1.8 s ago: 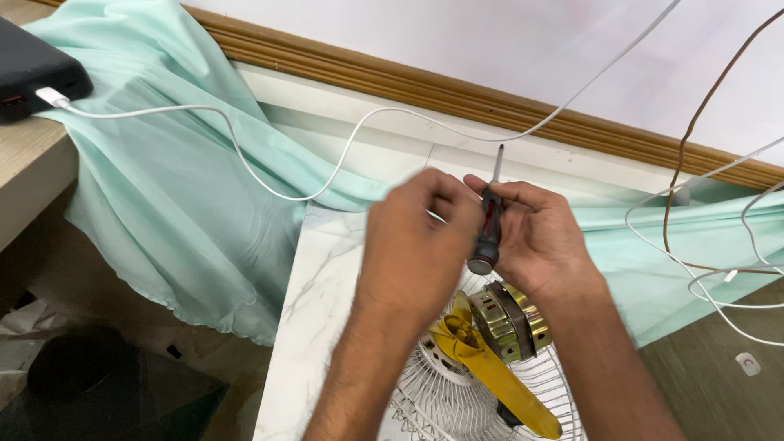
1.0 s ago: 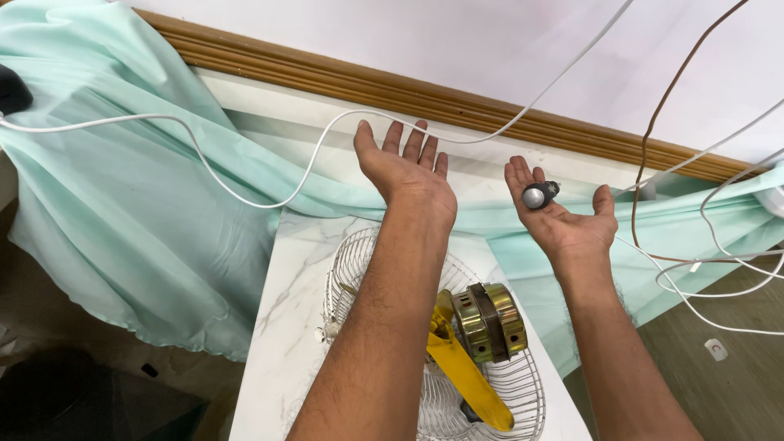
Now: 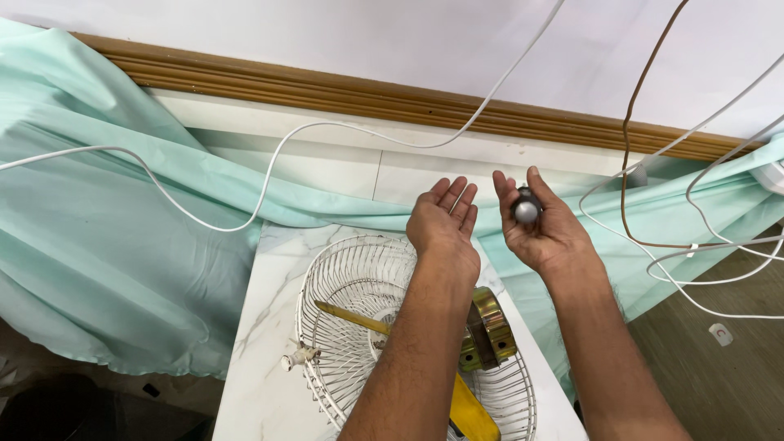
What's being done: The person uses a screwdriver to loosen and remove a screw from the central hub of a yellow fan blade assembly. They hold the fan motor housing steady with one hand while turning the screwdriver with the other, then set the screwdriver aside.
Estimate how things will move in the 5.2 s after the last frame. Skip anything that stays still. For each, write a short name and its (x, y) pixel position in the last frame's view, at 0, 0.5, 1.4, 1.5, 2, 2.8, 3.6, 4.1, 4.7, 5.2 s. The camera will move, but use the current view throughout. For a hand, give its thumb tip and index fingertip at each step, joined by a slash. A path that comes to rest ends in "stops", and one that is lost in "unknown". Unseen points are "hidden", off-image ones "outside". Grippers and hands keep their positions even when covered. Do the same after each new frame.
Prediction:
black and red screwdriver: (527, 205) (503, 205) (486, 220) (476, 223) (461, 209) (516, 280) (524, 312) (521, 314) (507, 308) (509, 311)
metal fan motor: (483, 331) (483, 331) (483, 331) (483, 331) (478, 319) (475, 314) (480, 323) (484, 322) (490, 332) (491, 335)
yellow three-blade fan propeller: (423, 343) (423, 343) (423, 343) (423, 343) (423, 343) (387, 327) (372, 332) (368, 327) (372, 320) (374, 326)
left hand: (430, 196)/(448, 181) (416, 180)/(435, 180) (492, 285)/(465, 258) (515, 372)/(480, 297) (509, 366)/(471, 301) (442, 371)/(450, 291) (424, 347)/(424, 322) (443, 366)/(428, 278) (444, 346)/(431, 310) (449, 355)/(429, 312)
right hand: (538, 173)/(521, 185) (513, 188)/(499, 192) (479, 217)/(474, 212) (476, 227)/(468, 213) (482, 211)/(484, 203) (463, 280)/(486, 288) (479, 342)/(498, 294) (482, 350)/(490, 289) (463, 334)/(471, 296) (469, 332)/(472, 302)

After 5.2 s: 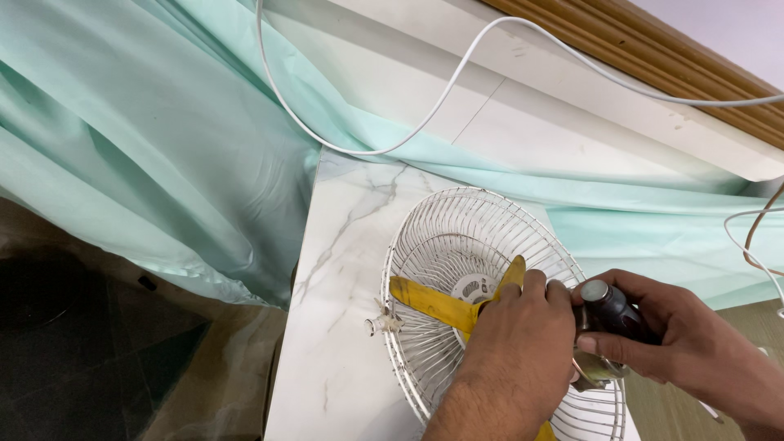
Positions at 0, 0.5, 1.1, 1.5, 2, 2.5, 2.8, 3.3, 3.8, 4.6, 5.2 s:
black and red screwdriver: (637, 331) (636, 334) (640, 338) (652, 358) (682, 343) (701, 339) (667, 327) (627, 320) (636, 323) (651, 334) (661, 377)
metal fan motor: (583, 343) (580, 340) (593, 356) (607, 369) (619, 326) (630, 312) (599, 323) (583, 329) (589, 330) (583, 332) (571, 325)
yellow three-blade fan propeller: (485, 318) (484, 316) (504, 337) (545, 365) (555, 344) (544, 238) (521, 252) (515, 312) outside (640, 339) (538, 263)
left hand: (571, 372)/(546, 313) (557, 402)/(541, 315) (559, 404)/(537, 334) (511, 412)/(531, 371) (485, 334)/(508, 305) (497, 258)/(480, 233) (504, 290)/(455, 255) (493, 343)/(404, 261) outside/(186, 358) (542, 322)/(507, 266) (474, 257)/(462, 221)
right hand: (580, 342)/(578, 305) (576, 352)/(570, 301) (571, 358)/(595, 304) (595, 426)/(598, 320) (608, 363)/(633, 293) (624, 346)/(648, 287) (582, 368)/(610, 281) (553, 375)/(583, 287) (567, 374)/(588, 291) (581, 363)/(592, 278) (613, 336)/(591, 301)

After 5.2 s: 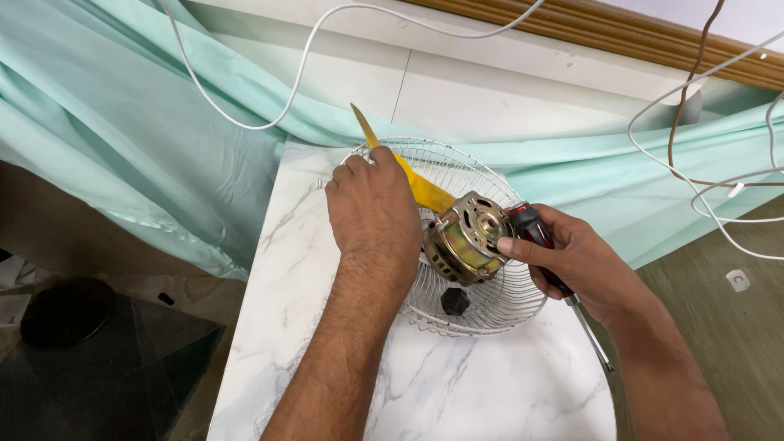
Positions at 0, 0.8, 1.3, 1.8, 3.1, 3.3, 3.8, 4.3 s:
black and red screwdriver: (555, 274) (545, 266) (550, 256) (543, 233) (561, 219) (598, 177) (597, 173) (585, 172)
metal fan motor: (468, 240) (471, 232) (476, 224) (481, 215) (460, 232) (459, 230) (437, 218) (439, 219)
left hand: (390, 202)/(374, 174) (489, 284)/(442, 218) (492, 216)/(454, 228) (443, 165)/(484, 224) (478, 282)/(425, 210) (485, 281)/(428, 215) (468, 251)/(405, 210) (447, 253)/(399, 185)
right hand: (503, 243)/(500, 228) (505, 228)/(498, 229) (514, 223)/(507, 208) (465, 264)/(521, 167) (563, 180)/(559, 161) (618, 142)/(623, 114) (646, 152)/(663, 139) (623, 143)/(644, 131)

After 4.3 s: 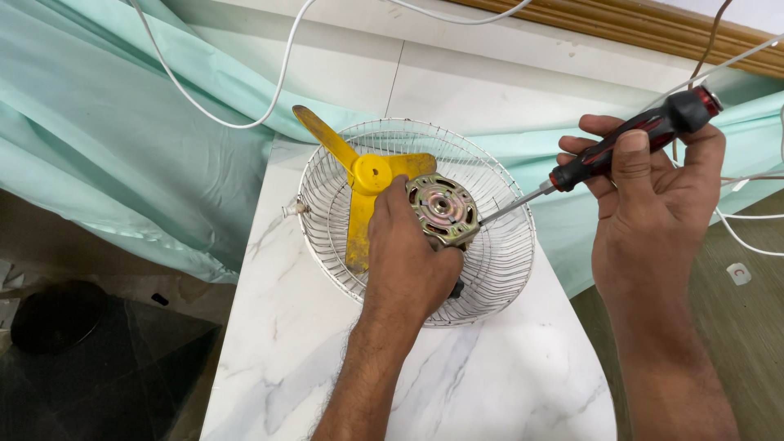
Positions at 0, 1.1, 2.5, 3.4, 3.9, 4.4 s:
black and red screwdriver: (593, 163) (536, 139) (502, 145) (498, 147) (503, 146) (518, 145)
left hand: (448, 249)/(398, 178) (470, 252)/(401, 173) (457, 258)/(407, 177) stops
right hand: (634, 132)/(655, 119) (546, 124)/(551, 86) (507, 144)/(500, 105) (486, 156)/(497, 118) (492, 154)/(504, 113) (493, 157)/(501, 123)

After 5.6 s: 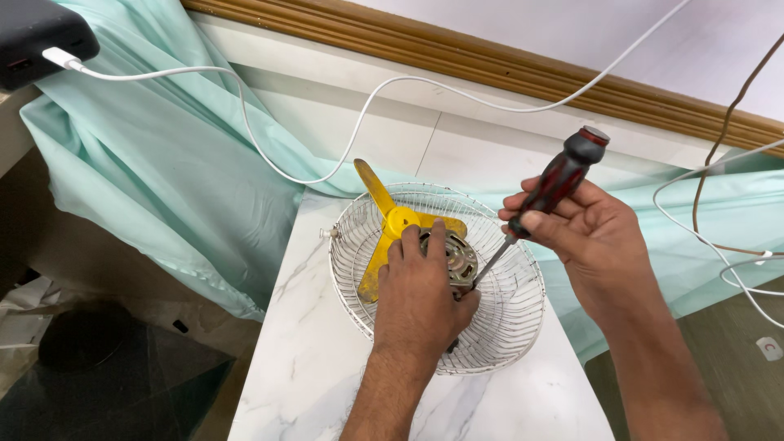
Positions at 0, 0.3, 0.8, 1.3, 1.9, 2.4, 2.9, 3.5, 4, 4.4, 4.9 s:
black and red screwdriver: (534, 211) (525, 210) (535, 223) (537, 230) (526, 239) (525, 237) (536, 240) (532, 241) (531, 242) (533, 237) (539, 240)
metal fan motor: (450, 262) (447, 264) (446, 271) (450, 283) (431, 289) stops
left hand: (472, 302)/(434, 224) (472, 304)/(434, 224) (468, 309)/(435, 226) (472, 326)/(438, 245) (456, 331)/(418, 245) (456, 332)/(419, 246) (460, 331)/(417, 243) stops
right hand: (525, 218)/(526, 187) (535, 213)/(529, 181) (544, 225)/(534, 192) (547, 230)/(535, 195) (522, 238)/(529, 209) (520, 240)/(525, 212) (527, 237)/(534, 211) (536, 248)/(527, 210) (523, 253)/(533, 220) (520, 259)/(524, 215) (534, 253)/(528, 212)

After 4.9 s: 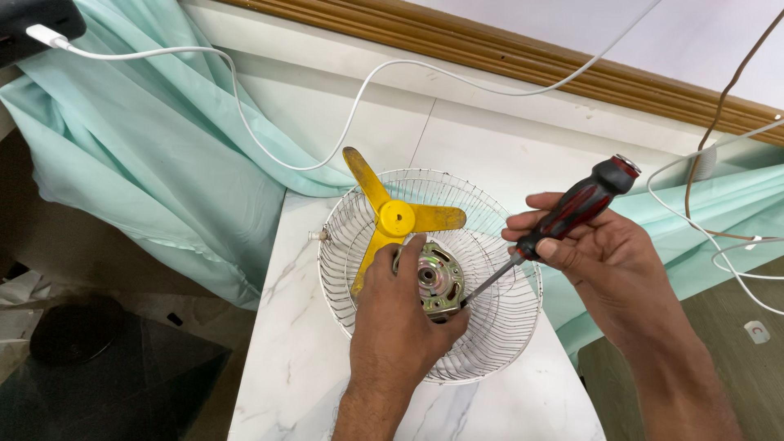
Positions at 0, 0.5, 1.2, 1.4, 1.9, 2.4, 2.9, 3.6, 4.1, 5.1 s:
black and red screwdriver: (544, 233) (534, 227) (529, 222) (529, 222) (520, 217) (528, 227) stops
right hand: (539, 246)/(532, 205) (527, 239)/(527, 204) (532, 235)/(525, 197) (522, 229)/(522, 195) (527, 229)/(518, 191) (520, 232)/(523, 203) (531, 234)/(530, 206) (503, 248)/(520, 213) (518, 241)/(519, 201) (517, 241)/(519, 207)

